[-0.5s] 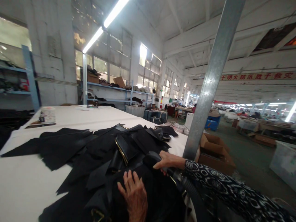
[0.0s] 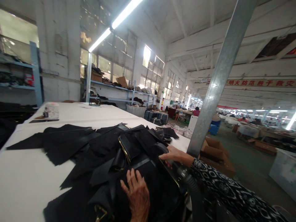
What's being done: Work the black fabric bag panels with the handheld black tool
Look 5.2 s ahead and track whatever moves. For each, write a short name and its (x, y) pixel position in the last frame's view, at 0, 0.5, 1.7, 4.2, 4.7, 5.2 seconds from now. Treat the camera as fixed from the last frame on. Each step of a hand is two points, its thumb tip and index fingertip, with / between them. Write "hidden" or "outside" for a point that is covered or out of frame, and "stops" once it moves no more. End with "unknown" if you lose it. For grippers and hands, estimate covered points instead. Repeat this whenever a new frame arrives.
handheld black tool with hose: (162, 151) (159, 159) (170, 170) hidden hidden hidden
black zippered bag panel: (150, 188) (153, 192) (157, 194) (14, 149) hidden hidden
black zippered bag panel: (148, 141) (148, 141) (148, 141) (148, 141) (158, 145) (158, 166)
left hand: (140, 180)/(137, 172) (140, 180)/(137, 172) (151, 172)/(150, 170) (148, 159)/(150, 160) (159, 152)/(159, 158) (166, 187)/(167, 197)
right hand: (160, 159)/(164, 159) (158, 168)/(163, 165) (174, 182)/(178, 186) unknown

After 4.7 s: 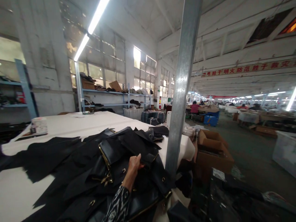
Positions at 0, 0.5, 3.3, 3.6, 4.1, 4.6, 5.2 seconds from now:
handheld black tool with hose: hidden hidden (158, 212) (159, 189) (148, 197) (172, 196) (196, 210)
black zippered bag panel: (140, 147) (131, 169) outside outside outside outside (128, 193)
left hand: (141, 154)/(140, 160) (136, 192)/(140, 203) (132, 204)/(135, 196) (131, 208)/(135, 195) (131, 218)/(134, 201) (110, 197)/(119, 183) (130, 194)/(141, 179)

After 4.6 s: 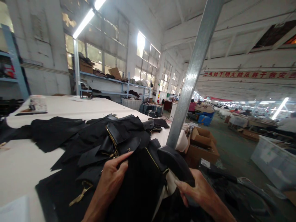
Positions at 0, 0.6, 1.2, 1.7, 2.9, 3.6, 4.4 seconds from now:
handheld black tool with hose: (176, 163) (192, 173) (184, 181) hidden (173, 166) (163, 173) (164, 166)
black zippered bag panel: (139, 182) (140, 163) (134, 166) (131, 168) (130, 168) (130, 171) (129, 171)
left hand: (130, 159)/(134, 153) (145, 159)/(153, 150) (142, 174)/(144, 168) (143, 166)/(142, 174) (145, 172)/(146, 181) (148, 190)/(148, 189) (148, 188)/(148, 189)
right hand: (175, 180)/(178, 185) (193, 189)/(199, 202) (185, 199)/(186, 202) unknown

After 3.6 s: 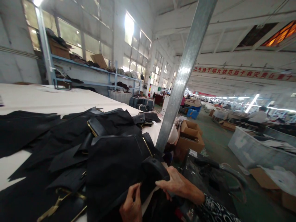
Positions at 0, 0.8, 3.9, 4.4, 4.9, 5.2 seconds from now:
handheld black tool with hose: (155, 170) (155, 163) (162, 204) outside outside outside
black zippered bag panel: (118, 170) (117, 171) hidden outside outside outside
right hand: (158, 184)/(160, 184) (156, 176)/(158, 178) outside outside outside outside

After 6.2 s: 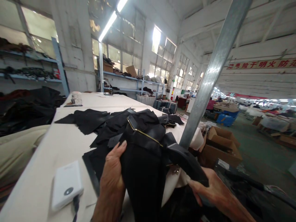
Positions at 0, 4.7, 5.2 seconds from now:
black zippered bag panel: (143, 170) (103, 117) (103, 117)
black zippered bag panel: (146, 118) (148, 124) (146, 131)
left hand: (126, 143)/(124, 140) (143, 134)/(146, 138) (143, 152)/(142, 156)

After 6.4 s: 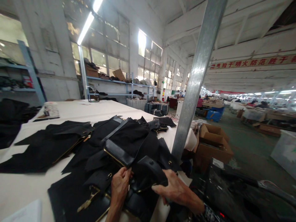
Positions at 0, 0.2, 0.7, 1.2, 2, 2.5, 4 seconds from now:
handheld black tool with hose: (153, 170) (161, 172) (156, 180) (182, 181) (179, 200) (185, 182) (178, 181)
black zippered bag panel: (129, 143) (129, 143) (129, 143) (147, 153) (152, 161) (152, 164) (157, 174)
left hand: (132, 167)/(131, 174) (132, 167)/(132, 174) (128, 160)/(130, 167) (154, 167)/(147, 181) (150, 172)/(149, 190) (148, 173)/(147, 186) (131, 165)/(141, 162)
right hand: (156, 188)/(157, 189) (163, 188)/(165, 190) (161, 201)/(159, 196) (187, 206)/(184, 198) outside/(182, 218) (187, 205)/(190, 207) (182, 202)/(179, 191)

